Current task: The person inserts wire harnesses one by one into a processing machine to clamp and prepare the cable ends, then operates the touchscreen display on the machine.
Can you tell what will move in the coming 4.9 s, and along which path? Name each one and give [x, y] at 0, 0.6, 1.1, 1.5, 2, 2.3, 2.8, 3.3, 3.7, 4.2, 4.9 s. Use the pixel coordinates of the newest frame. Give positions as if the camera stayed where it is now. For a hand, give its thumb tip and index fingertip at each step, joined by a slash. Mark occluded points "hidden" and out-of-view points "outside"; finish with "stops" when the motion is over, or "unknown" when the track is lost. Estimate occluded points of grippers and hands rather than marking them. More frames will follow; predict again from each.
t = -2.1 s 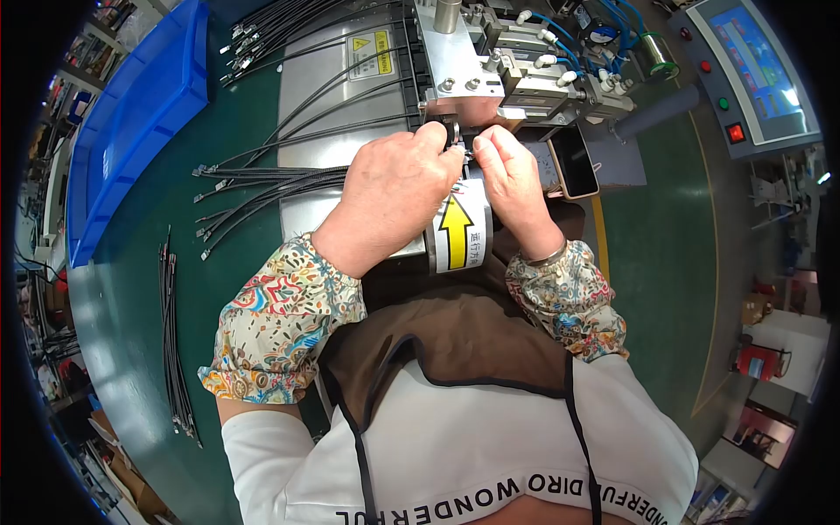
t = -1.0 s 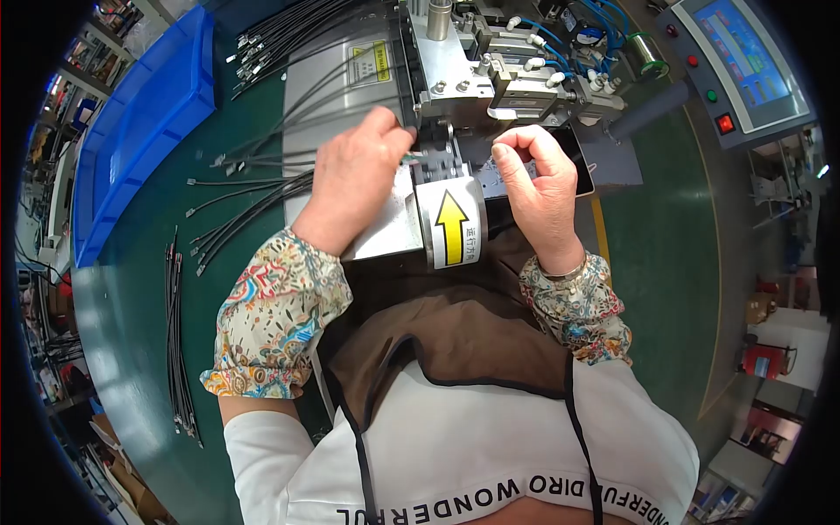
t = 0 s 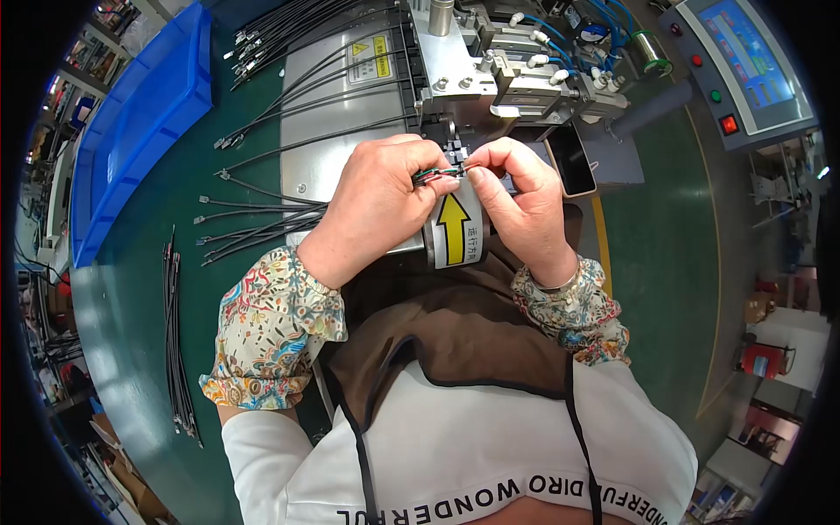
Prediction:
bunch of black cables: [304, 217] [304, 216] [304, 223] [304, 195] [308, 184] [308, 184] [295, 181] [297, 198] [306, 198] [304, 211] [308, 217]
black cable with connector: hidden hidden hidden [315, 186] [316, 175] [316, 176] [310, 171] [317, 149] stops
left hand: [448, 183]/[437, 172] [444, 179]/[431, 177] [445, 191]/[450, 172] [427, 173]/[449, 155] [431, 166]/[431, 168] [432, 169]/[447, 155] [417, 170]/[427, 163] [420, 171]/[440, 159] [450, 184]/[454, 162] [449, 185]/[439, 177] [460, 190]/[441, 187]
right hand: [468, 173]/[471, 166] [466, 176]/[476, 172] [475, 166]/[487, 175] [473, 147]/[474, 152] [477, 148]/[479, 152] [477, 147]/[476, 152] [471, 141]/[471, 151] [445, 176]/[454, 164] [472, 163]/[480, 164] [470, 174]/[471, 167] [471, 173]/[479, 172]

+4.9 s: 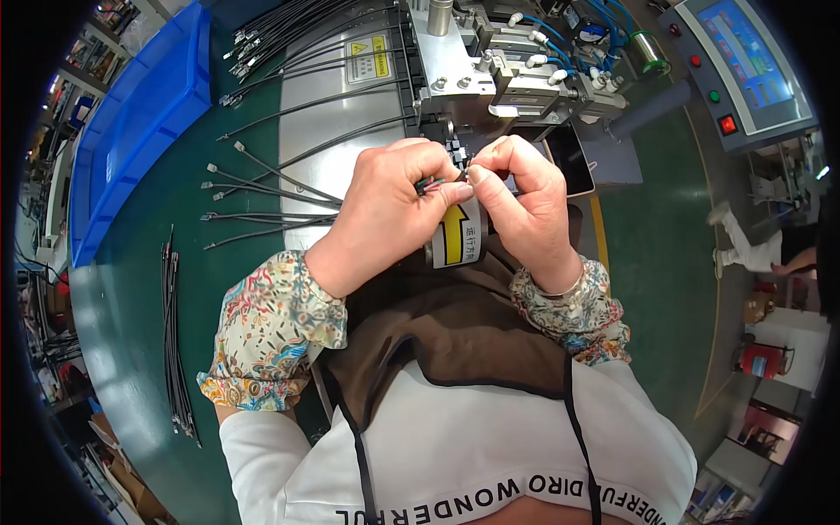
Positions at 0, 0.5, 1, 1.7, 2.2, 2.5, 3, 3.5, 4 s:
bunch of black cables: [307, 217] [307, 219] [307, 209] [305, 182] stops
left hand: [458, 190]/[440, 187] [461, 193]/[440, 190] [453, 179]/[447, 171] [425, 167]/[439, 160] [441, 169]/[450, 154] stops
right hand: [470, 173]/[477, 172] [470, 170]/[481, 167] [478, 153]/[477, 157] [472, 150]/[472, 155] [476, 147]/[475, 152] [473, 150]/[468, 148] [469, 152]/[467, 153] [472, 151]/[468, 149] [476, 147]/[479, 144]

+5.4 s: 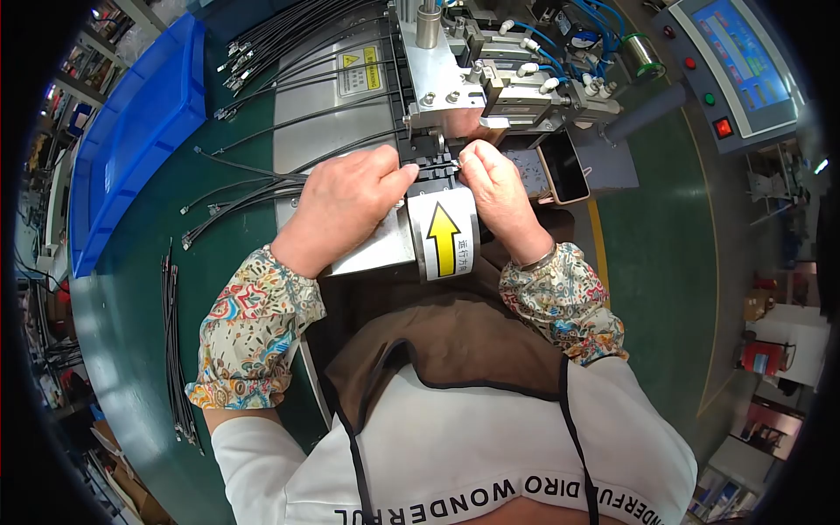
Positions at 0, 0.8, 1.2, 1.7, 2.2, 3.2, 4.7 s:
bunch of black cables: [273, 188] [275, 230] [277, 205] [266, 203] [289, 220] [297, 226] [302, 201]
black cable with connector: [291, 177] [306, 163] stops
left hand: [389, 188]/[406, 174] [423, 210]/[446, 178] [407, 161]/[411, 160] [384, 179]/[381, 163] [436, 199]/[436, 190] [430, 197]/[421, 192] [416, 182]/[433, 172]
right hand: [462, 153]/[461, 165] [444, 198]/[448, 197] [447, 200]/[453, 202] [442, 218]/[449, 221] [458, 198]/[462, 192] [451, 188]/[460, 189] [467, 159]/[469, 165]

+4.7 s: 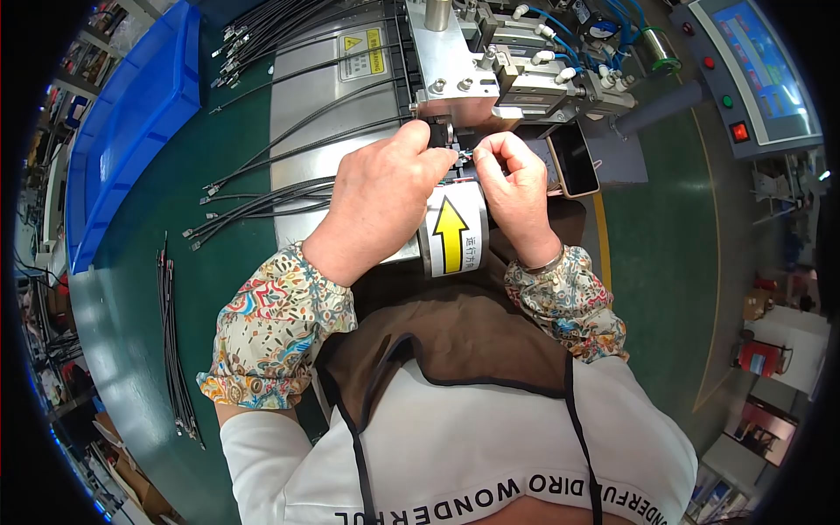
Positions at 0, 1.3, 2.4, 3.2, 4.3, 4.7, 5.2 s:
bunch of black cables: [299, 194] [296, 190] [272, 186] [270, 218] [294, 235] [296, 214] [295, 223]
black cable with connector: [308, 184] [305, 175] [289, 175] [303, 144] stops
left hand: [422, 175]/[440, 164] [436, 175]/[447, 161] [396, 178]/[404, 169] [436, 180]/[430, 168] [457, 203]/[441, 194] [438, 185]/[430, 188] [442, 191]/[445, 181]
right hand: [476, 150]/[479, 156] [472, 141]/[470, 146] [472, 141]/[466, 163] [464, 177]/[471, 176] [476, 191]/[470, 182] [472, 192]/[470, 187] [475, 175]/[483, 179]

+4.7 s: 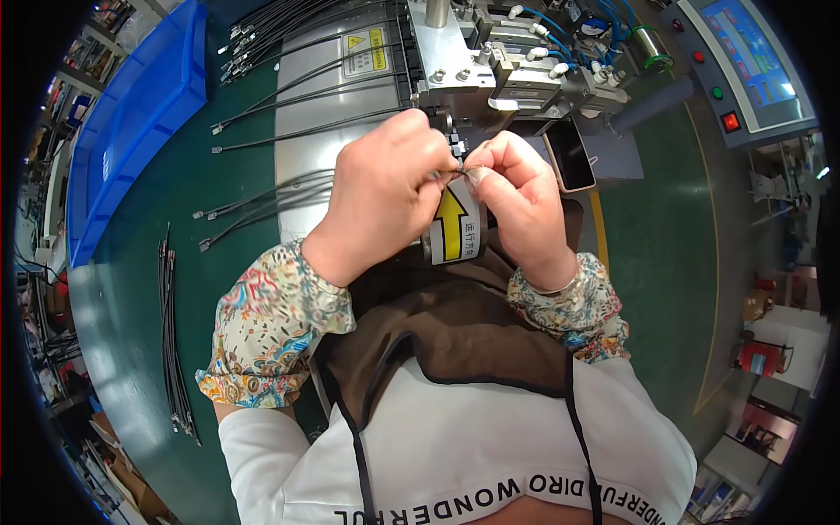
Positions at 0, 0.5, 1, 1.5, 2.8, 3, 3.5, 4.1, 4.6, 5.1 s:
bunch of black cables: [302, 194] [300, 205] [300, 180] [299, 175] [277, 167] [267, 162] [284, 202] [297, 204] [295, 185] [297, 204]
black cable with connector: hidden hidden [308, 174] [308, 169] [291, 161] [284, 152] [306, 131] stops
left hand: [439, 168]/[431, 170] [442, 176]/[445, 165] [433, 165]/[453, 146] [439, 161]/[451, 146] [395, 163]/[406, 155] [378, 130]/[391, 108] [415, 177]/[457, 144] [445, 174]/[438, 163] [441, 174]/[429, 173] [441, 173]/[432, 169]
right hand: [472, 175]/[469, 170] [474, 160]/[481, 163] [474, 145]/[476, 146] [473, 138]/[473, 148] [471, 135]/[474, 144] [476, 133]/[479, 136] [441, 173]/[450, 169] [465, 171]/[468, 165] [472, 173]/[469, 171] [464, 166]/[469, 158]

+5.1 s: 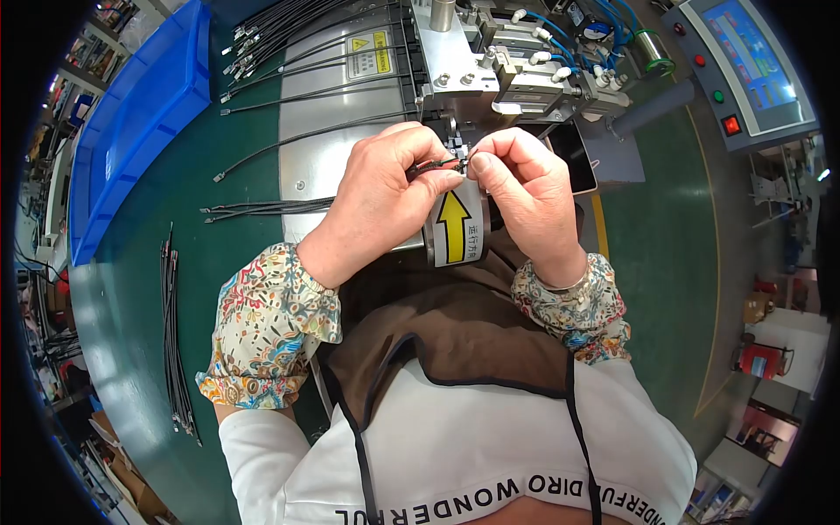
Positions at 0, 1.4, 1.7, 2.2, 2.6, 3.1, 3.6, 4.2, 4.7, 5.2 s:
bunch of black cables: [302, 206] [308, 172] [311, 169] [313, 165] [313, 168] [289, 163] [293, 172] [307, 197] [310, 201] [311, 215]
left hand: [445, 176]/[436, 172] [436, 166]/[446, 154] [435, 167]/[447, 154] [442, 163]/[445, 156] [443, 163]/[444, 155] [407, 165]/[412, 159] [415, 166]/[430, 154] [447, 183]/[445, 175] [450, 181]/[446, 175] [452, 176]/[441, 174]
right hand: [468, 170]/[473, 161] [475, 146]/[481, 154] [477, 145]/[482, 153] [486, 148]/[483, 151] [480, 141]/[479, 144] [472, 138]/[470, 150] [437, 183]/[442, 171] [473, 180]/[477, 174] [474, 175]/[472, 170] [470, 171]/[472, 162]

